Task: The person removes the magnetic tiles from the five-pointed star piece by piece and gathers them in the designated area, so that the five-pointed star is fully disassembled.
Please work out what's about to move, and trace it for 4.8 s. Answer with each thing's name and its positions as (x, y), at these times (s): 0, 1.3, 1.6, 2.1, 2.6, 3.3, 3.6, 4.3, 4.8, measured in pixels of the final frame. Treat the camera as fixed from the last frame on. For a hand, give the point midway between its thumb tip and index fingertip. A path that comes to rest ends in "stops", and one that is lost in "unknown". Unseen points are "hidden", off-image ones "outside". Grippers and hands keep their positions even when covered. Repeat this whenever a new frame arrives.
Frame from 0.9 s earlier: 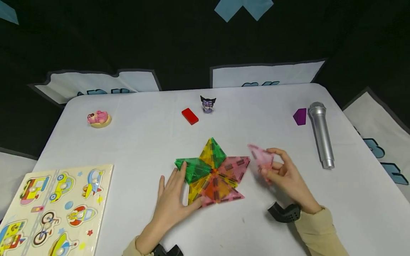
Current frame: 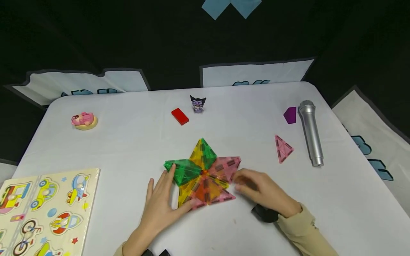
pink triangular magnetic tile: (222, 196) (259, 145) (259, 146) stops
yellow triangular magnetic tile: (215, 189) (215, 189) (215, 189) (212, 190) (215, 193) (236, 142) (230, 143) stops
right hand: (230, 183) (256, 151) (258, 152) (206, 187) (208, 190) (235, 139) (230, 146) (194, 190) (195, 192)

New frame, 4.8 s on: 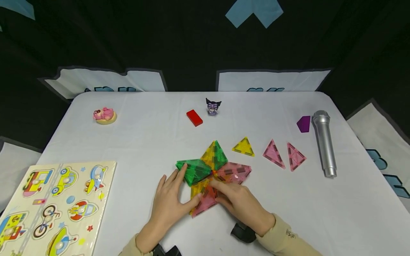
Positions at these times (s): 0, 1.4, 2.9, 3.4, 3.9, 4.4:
pink triangular magnetic tile: (206, 203) (304, 195) (311, 196) stops
yellow triangular magnetic tile: (198, 190) (198, 190) (206, 206) (271, 182) (271, 183) (276, 182)
green triangular magnetic tile: (193, 166) (193, 166) (191, 178) (191, 177) (189, 176) (189, 179)
green triangular magnetic tile: (195, 176) (195, 176) (197, 186) stops
left hand: (189, 178) (187, 175) (183, 179) (183, 179) (180, 178) (179, 178)
right hand: (207, 192) (302, 176) (204, 211) (266, 184) (272, 180) (213, 194)

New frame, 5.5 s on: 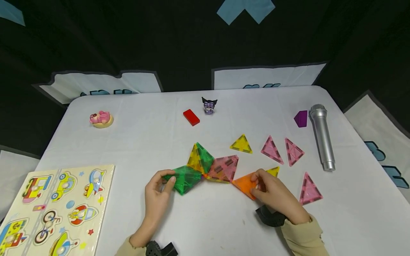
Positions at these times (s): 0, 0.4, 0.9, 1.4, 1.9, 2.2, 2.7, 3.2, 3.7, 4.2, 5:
orange triangular magnetic tile: (246, 185) (246, 186) (246, 196) stops
green triangular magnetic tile: (181, 175) (180, 176) (177, 177) (178, 180) (172, 185) (169, 149) (173, 152) stops
green triangular magnetic tile: (186, 184) (185, 184) (187, 182) (190, 185) (189, 178) (189, 178) (189, 178) (189, 175) (190, 177) (155, 166) (151, 167)
left hand: (171, 174) (171, 175) (174, 178) (175, 181) (164, 176) (157, 147) (167, 156) (179, 178) (176, 177) (146, 164) (188, 180)
right hand: (246, 186) (245, 183) (216, 174) (198, 175) (198, 176) stops

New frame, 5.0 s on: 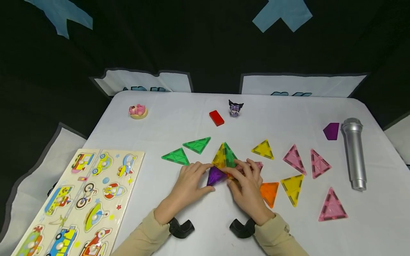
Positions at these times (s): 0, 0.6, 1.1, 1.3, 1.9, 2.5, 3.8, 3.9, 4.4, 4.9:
purple triangular magnetic tile: (215, 176) (203, 157) (173, 136) stops
yellow triangular magnetic tile: (220, 157) (220, 157) (220, 157) (220, 157) (214, 165) (212, 169) (233, 146) stops
green triangular magnetic tile: (230, 155) (230, 155) (230, 155) (230, 155) (230, 155) (230, 155) (230, 155) (230, 155) (223, 161) (218, 157)
left hand: (207, 176) (192, 160) (167, 138) (171, 138) (208, 172) (202, 174) (212, 139) (210, 147) (219, 168) (209, 164)

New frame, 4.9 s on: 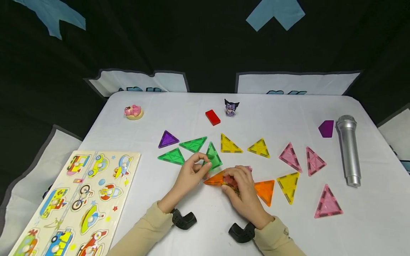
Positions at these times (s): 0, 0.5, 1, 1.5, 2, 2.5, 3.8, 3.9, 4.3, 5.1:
green triangular magnetic tile: (213, 156) (165, 179) (161, 180) (157, 181) stops
orange triangular magnetic tile: (216, 179) (216, 179) (216, 179) (216, 179) (203, 163) stops
yellow triangular magnetic tile: hidden hidden hidden hidden (223, 185) (223, 185) (221, 183) (219, 183) (199, 198) (199, 204)
pink triangular magnetic tile: (248, 169) (248, 169) (248, 169) (248, 169) (248, 169) (248, 169) (230, 177) (232, 177) (233, 179) (218, 190)
pink triangular magnetic tile: hidden (229, 181) (229, 181) (229, 181) (229, 181) (229, 181) (227, 177) (228, 176) (229, 177) (216, 192)
left hand: (205, 164) (163, 179) (170, 179) (212, 174) (198, 167) (210, 178) (213, 187) (209, 187) (186, 196) (211, 179)
right hand: (218, 180) (217, 181) (217, 181) (217, 182) (217, 182) (217, 181) (221, 178) (222, 178) (223, 178) (211, 191)

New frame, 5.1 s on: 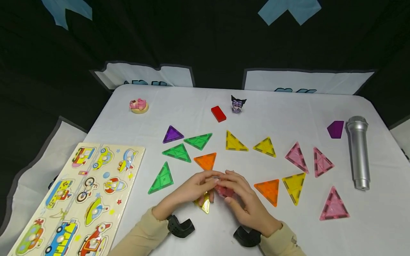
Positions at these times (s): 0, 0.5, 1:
pink triangular magnetic tile: (227, 191) (231, 181) (233, 178)
pink triangular magnetic tile: (221, 190) (220, 180) (222, 180)
right hand: (216, 189) (227, 180) (234, 175)

